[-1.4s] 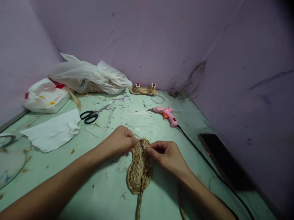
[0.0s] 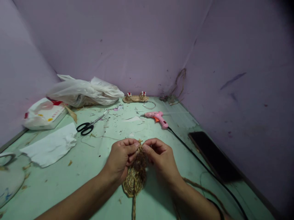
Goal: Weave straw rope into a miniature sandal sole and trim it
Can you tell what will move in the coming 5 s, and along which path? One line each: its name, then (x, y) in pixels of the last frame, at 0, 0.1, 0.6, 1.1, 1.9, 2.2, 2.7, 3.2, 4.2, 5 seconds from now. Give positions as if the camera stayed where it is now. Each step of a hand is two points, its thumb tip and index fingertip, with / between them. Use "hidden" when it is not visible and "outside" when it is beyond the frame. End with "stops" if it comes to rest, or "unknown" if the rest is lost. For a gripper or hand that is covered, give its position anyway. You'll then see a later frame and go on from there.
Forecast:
braided straw rope: (134, 196) (134, 196) (131, 196) (128, 195) (125, 198) stops
thin dark thread: (108, 137) (107, 138) (105, 137) (101, 138) (98, 138) (95, 138) (106, 129) (108, 127) stops
left hand: (142, 144)/(139, 148) (141, 145)/(139, 148) (138, 143)/(139, 139) (141, 141)/(138, 144) (133, 130)/(131, 133) (127, 130)/(126, 129) (135, 149)/(136, 152) (141, 154)/(141, 159) (138, 151)/(138, 145) (136, 150)/(138, 148)
right hand: (143, 146)/(144, 148) (144, 148)/(143, 150) (145, 149)/(141, 151) (143, 147)/(144, 148) (139, 153)/(143, 153) (140, 152)/(144, 152) (141, 150)/(144, 151) (140, 152)/(145, 152) (140, 152)/(143, 154) (143, 153)/(140, 154)

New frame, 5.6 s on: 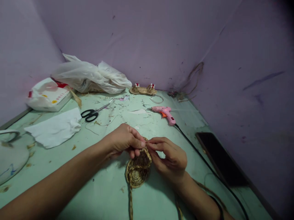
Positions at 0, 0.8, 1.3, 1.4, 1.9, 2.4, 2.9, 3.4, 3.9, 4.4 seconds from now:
left hand: (145, 146)/(145, 146) (144, 143)/(147, 144) (146, 142)/(146, 145) (147, 143)/(145, 145) (141, 146)/(144, 148) (140, 143)/(143, 143) (136, 140)/(137, 143) (136, 144)/(136, 147) (139, 143)/(137, 147) (144, 145)/(150, 144)
right hand: (151, 148)/(148, 150) (152, 146)/(149, 148) (152, 147)/(149, 149) (152, 148)/(149, 149) (151, 147)/(146, 148) (148, 144)/(149, 145) (150, 142)/(153, 143) (152, 142)/(155, 144) (145, 144)/(150, 144) (145, 151)/(147, 151)

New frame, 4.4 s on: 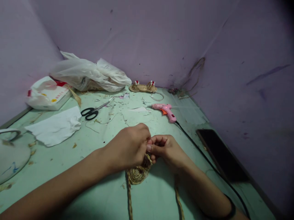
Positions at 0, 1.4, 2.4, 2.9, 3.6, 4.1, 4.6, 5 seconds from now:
left hand: (144, 143)/(150, 141) (142, 140)/(143, 144) (141, 138)/(142, 143) (144, 140)/(144, 145) (142, 139)/(142, 144) (144, 140)/(144, 145) (139, 135)/(139, 140) (131, 133)/(133, 137)
right hand: (145, 148)/(147, 148) (147, 142)/(148, 147) (152, 139)/(152, 140) (150, 141)/(146, 142) (149, 141)/(146, 141) (148, 140)/(146, 144) (150, 140)/(150, 145) (153, 142)/(153, 148)

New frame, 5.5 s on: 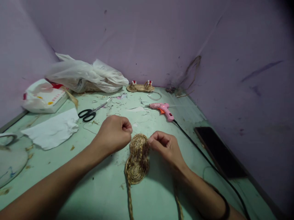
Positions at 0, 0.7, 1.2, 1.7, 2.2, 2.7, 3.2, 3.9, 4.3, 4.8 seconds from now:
braided straw rope: (129, 189) (134, 190) (145, 185) (143, 188) (142, 190) (142, 190) (142, 191) (141, 191) (142, 190) (144, 186)
left hand: (129, 132)/(130, 136) (141, 135)/(139, 139) (127, 129)/(129, 125) (141, 140)/(140, 142) (137, 138)/(138, 137) (140, 140)/(140, 142) (140, 140)/(140, 144) (144, 146)/(143, 150) (140, 148)/(142, 150) (136, 143)/(135, 144)
right hand: (148, 139)/(150, 146) (148, 140)/(144, 138) (148, 141)/(149, 135) (140, 151)/(144, 137) (140, 148)/(142, 139) (141, 147)/(142, 138) (142, 147)/(139, 139) (146, 139)/(143, 139) (147, 140)/(147, 144) (150, 138)/(149, 144)

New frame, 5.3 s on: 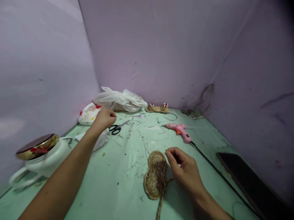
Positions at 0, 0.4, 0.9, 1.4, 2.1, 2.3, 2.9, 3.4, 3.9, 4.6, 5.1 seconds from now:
braided straw rope: (162, 197) (166, 196) (167, 191) (166, 188) (169, 177) (159, 211) (159, 211) (160, 204) (158, 213) (158, 213) (158, 217)
black-handled scissors: (119, 126) (121, 125) (131, 121) (155, 171) (156, 178) (155, 175) (156, 175) (156, 176) (156, 178) stops
left hand: (116, 120)/(117, 120) (119, 130)/(119, 126) (130, 117)/(132, 121) (153, 180)/(161, 175) (158, 193)/(165, 181) (158, 192)/(162, 184) (160, 194)/(166, 183) (163, 193)/(160, 180) (157, 197)/(163, 188) (155, 199)/(161, 193) (158, 202)/(162, 195)
right hand: (167, 153)/(167, 158) (170, 148)/(170, 155) (172, 147)/(172, 153) (174, 146)/(174, 151) (170, 149)/(171, 154) (164, 153)/(165, 158) (164, 154)/(165, 161) (164, 154)/(165, 161) (163, 155)/(164, 163) (163, 158)/(164, 166) (162, 158)/(164, 167)

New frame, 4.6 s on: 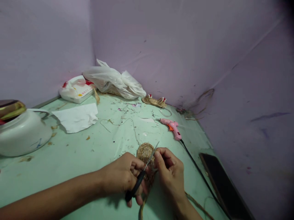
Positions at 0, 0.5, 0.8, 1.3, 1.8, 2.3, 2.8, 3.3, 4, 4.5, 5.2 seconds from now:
braided straw rope: (142, 208) (142, 213) (145, 200) (150, 191) (152, 191) (147, 197) (147, 198) (148, 197) (148, 192) (156, 176) (154, 181)
black-handled scissors: (144, 171) (144, 172) (143, 170) (128, 136) (129, 138) (144, 164) (144, 171) (140, 157) (111, 119) (122, 137) (118, 136)
left hand: (142, 194)/(149, 188) (144, 197)/(149, 190) (144, 190)/(149, 179) (136, 145)/(131, 139) (130, 143)/(133, 139) (129, 173)/(149, 163) (129, 179)/(147, 179) (129, 166)/(140, 165) (111, 126)/(109, 125) (123, 136)/(123, 136) (159, 137)/(153, 143)
right hand: (155, 152)/(155, 160) (155, 151)/(155, 161) (153, 152)/(153, 160) (155, 149)/(152, 146) (158, 147)/(157, 148) (157, 159)/(155, 161) (158, 166)/(154, 167) (159, 159)/(158, 162) (166, 142)/(165, 136) (169, 140)/(166, 136) (162, 145)/(155, 144)

